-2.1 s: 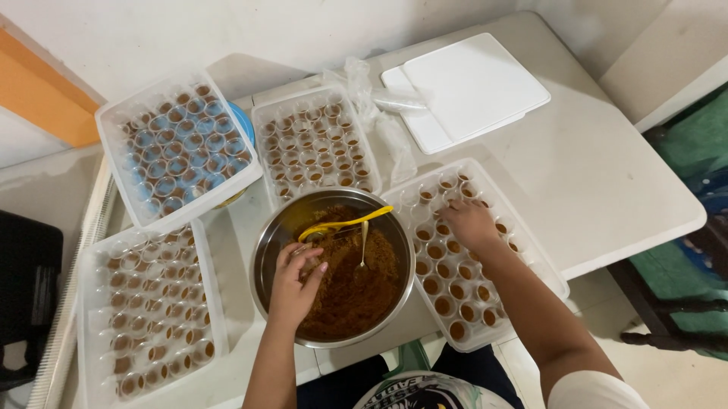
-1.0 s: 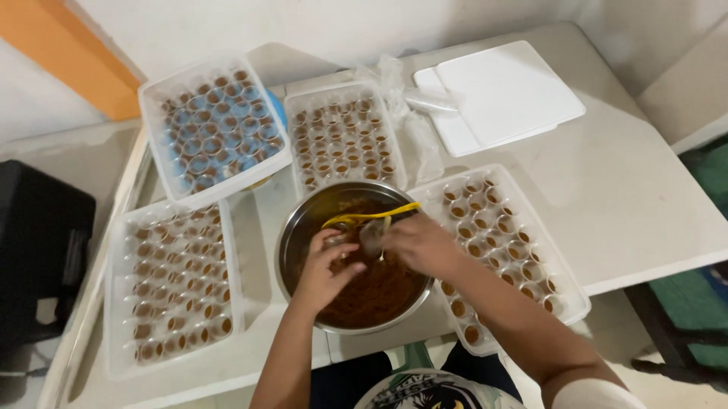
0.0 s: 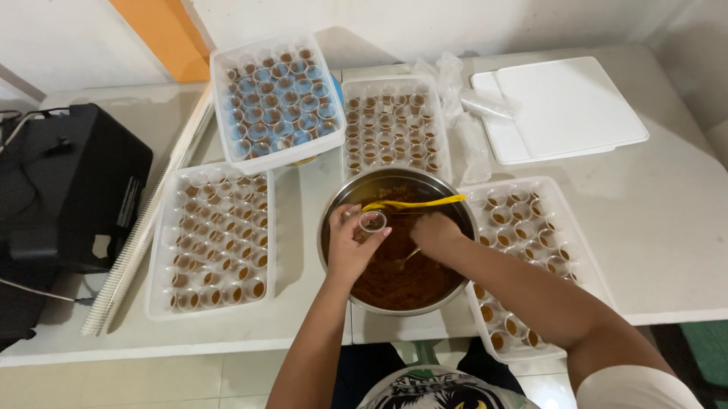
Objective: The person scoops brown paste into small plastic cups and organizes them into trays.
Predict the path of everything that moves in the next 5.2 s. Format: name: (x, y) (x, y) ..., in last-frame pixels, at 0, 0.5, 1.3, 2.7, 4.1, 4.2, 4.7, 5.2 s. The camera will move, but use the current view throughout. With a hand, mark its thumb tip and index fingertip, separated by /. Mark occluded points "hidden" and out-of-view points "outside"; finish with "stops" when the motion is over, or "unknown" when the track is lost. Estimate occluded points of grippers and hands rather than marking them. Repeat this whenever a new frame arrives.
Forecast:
metal spoon: (408, 257) (413, 247) (423, 229) (417, 226) (402, 221) (402, 222) (405, 230) (436, 225)
small clear plastic cup: (372, 223) (374, 222) (374, 222) (378, 225) (385, 230) (385, 231) stops
small clear tamper cup: (351, 216) (352, 215) (352, 214) (355, 212) (364, 214) stops
left hand: (387, 229)/(376, 216) (388, 230)/(376, 215) (390, 232)/(376, 214) (391, 236)/(377, 213) (393, 243)/(382, 219) (392, 244)/(382, 221) (391, 247)/(383, 221) (401, 250)/(392, 223)
right hand: (431, 241)/(426, 235) (429, 236)/(430, 233) (449, 235)/(430, 229) (429, 243)/(425, 239) (426, 241)/(411, 224) (424, 241)/(409, 227) (432, 230)/(421, 222) (455, 238)/(441, 222)

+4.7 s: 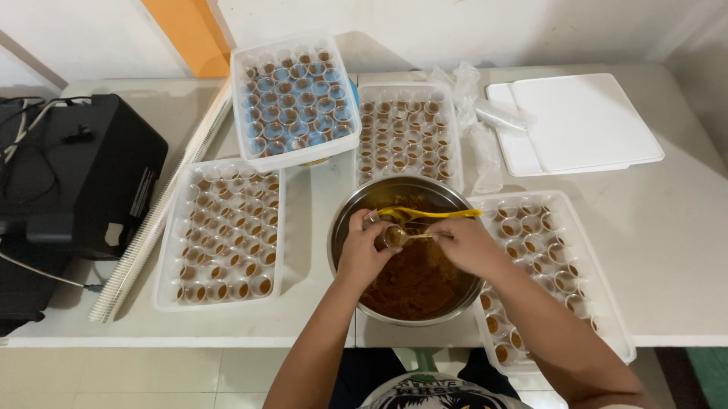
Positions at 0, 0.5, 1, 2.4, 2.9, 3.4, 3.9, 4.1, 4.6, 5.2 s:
metal spoon: (414, 236) (445, 233) (464, 235) stops
small clear plastic cup: (394, 237) (395, 241) (408, 259) (407, 251) (403, 246) (404, 251) (402, 254) (419, 251) (492, 227) (494, 237)
small clear tamper cup: (372, 219) (377, 220) (410, 227) (408, 241) (403, 238) (418, 231) (395, 241) (390, 246) (360, 225) (359, 230)
left hand: (398, 252)/(391, 226) (408, 256)/(400, 228) (414, 279)/(416, 251) (412, 266)/(411, 232) (407, 256)/(403, 221) (406, 266)/(407, 242) (408, 275)/(409, 248) (405, 272)/(405, 248) (376, 231)/(376, 222) (374, 235)/(373, 226)
right hand: (440, 237)/(429, 229) (463, 246)/(449, 230) (425, 240)/(416, 231) (416, 270)/(419, 236) (410, 264)/(415, 235) (435, 248)/(421, 244) (425, 254)/(410, 241) (442, 264)/(430, 254) (502, 240)/(493, 230) (493, 245)/(487, 237)

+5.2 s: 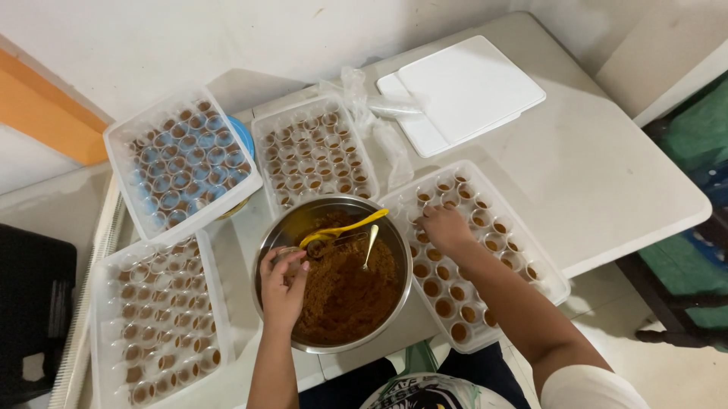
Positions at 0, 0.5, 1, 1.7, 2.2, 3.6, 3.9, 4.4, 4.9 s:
metal spoon: (370, 249) (370, 249) (370, 249) (365, 264) hidden hidden (333, 271) (319, 237) (279, 262)
small clear plastic cup: hidden (407, 220) (417, 215) (290, 263) (288, 260) (289, 256) (288, 257) (299, 259) (301, 258)
small clear tamper cup: (289, 264) (275, 261) (281, 258) (274, 257) (272, 255) (270, 255) (268, 257) (278, 256) (282, 256)
left hand: (305, 264)/(303, 254) (289, 259)/(288, 250) (295, 267)/(300, 257) (311, 263)/(296, 255) (308, 258)/(293, 252) (307, 256)/(291, 251) (307, 258)/(291, 252) (315, 263)/(298, 253) (320, 265)/(305, 252)
right hand: (427, 230)/(420, 224) (410, 237)/(402, 228) (411, 214)/(411, 207) (375, 245)/(377, 244) (359, 266)/(360, 265) (358, 255)/(360, 253) (356, 260)/(360, 259) (362, 220)/(362, 218) (341, 248)/(322, 237)

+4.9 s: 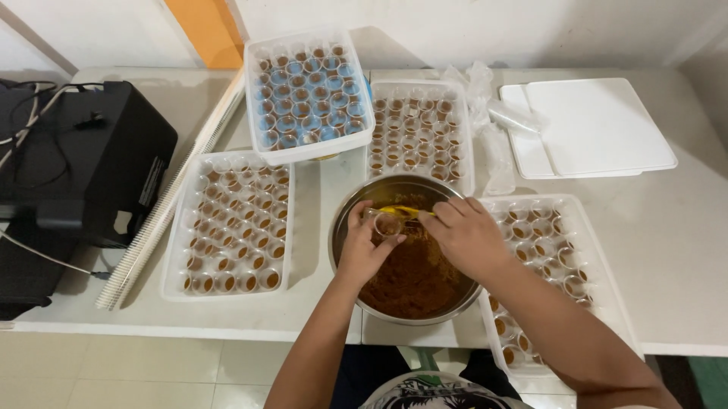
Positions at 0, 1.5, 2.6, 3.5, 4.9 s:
metal spoon: (409, 219) (439, 234) stops
small clear plastic cup: (387, 225) (399, 248) (402, 251) (403, 248) (384, 240)
small clear tamper cup: (370, 216) (399, 232) (405, 243) (407, 237) hidden
left hand: (402, 238)/(392, 221) (411, 271)/(412, 251) (414, 268)/(420, 245) (408, 262)/(402, 229) (387, 255)/(389, 231)
right hand: (436, 230)/(422, 212) (433, 246)/(428, 225) (405, 277)/(409, 238) (410, 266)/(415, 234) (407, 259)/(402, 250)

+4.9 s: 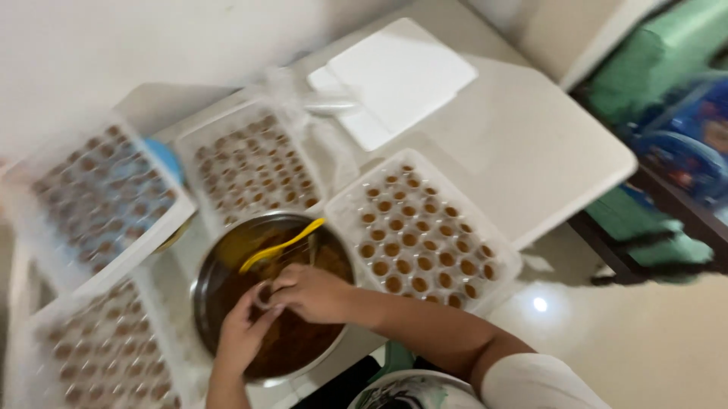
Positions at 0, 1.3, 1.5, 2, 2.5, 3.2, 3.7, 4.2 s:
small clear plastic cup: (265, 298) (358, 225) (356, 232) (354, 236) hidden hidden hidden hidden
small clear plastic cup: hidden hidden hidden (344, 209) (287, 260) (242, 285) stops
small clear tamper cup: hidden (222, 297) (221, 298) (224, 296) (246, 288) (218, 292) stops
left hand: (277, 309)/(268, 284) (220, 296)/(232, 287) (221, 299)/(233, 289) (224, 298)/(235, 288) (276, 300)/(259, 279) (258, 294)/(241, 284) stops
right hand: (285, 308)/(274, 304) (366, 230)/(353, 225) (359, 238)/(357, 234) (358, 220)/(342, 214) (314, 254)/(301, 259) (323, 258)/(325, 256) (319, 262)/(317, 259) (322, 246)/(323, 245)

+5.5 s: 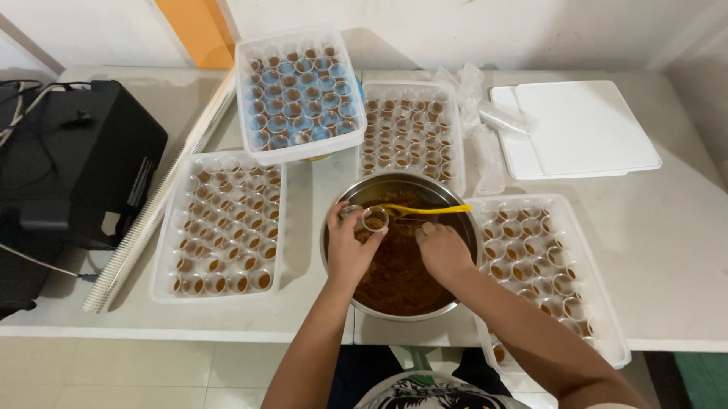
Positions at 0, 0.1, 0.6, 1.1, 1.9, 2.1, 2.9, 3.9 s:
metal spoon: (412, 225) (413, 228) (416, 235) (407, 218) (437, 225) stops
small clear plastic cup: (375, 219) (376, 220) (376, 221) (384, 225) (400, 252) (400, 250) (397, 242) (403, 253)
small clear tamper cup: (351, 212) (352, 214) (352, 214) (361, 216) (401, 232) (398, 233) (401, 235) (404, 243)
left hand: (385, 230)/(366, 212) (385, 232)/(368, 213) (385, 232)/(366, 213) (392, 238)/(373, 217) (405, 271)/(406, 244) (405, 270)/(406, 245) (402, 258)/(395, 241) (407, 272)/(405, 236)
right hand: (428, 245)/(423, 236) (426, 246)/(422, 240) (438, 235)/(435, 233) (431, 224)/(425, 216) (412, 243)/(405, 222) (414, 246)/(407, 234) (423, 253)/(406, 242) (402, 272)/(408, 241)

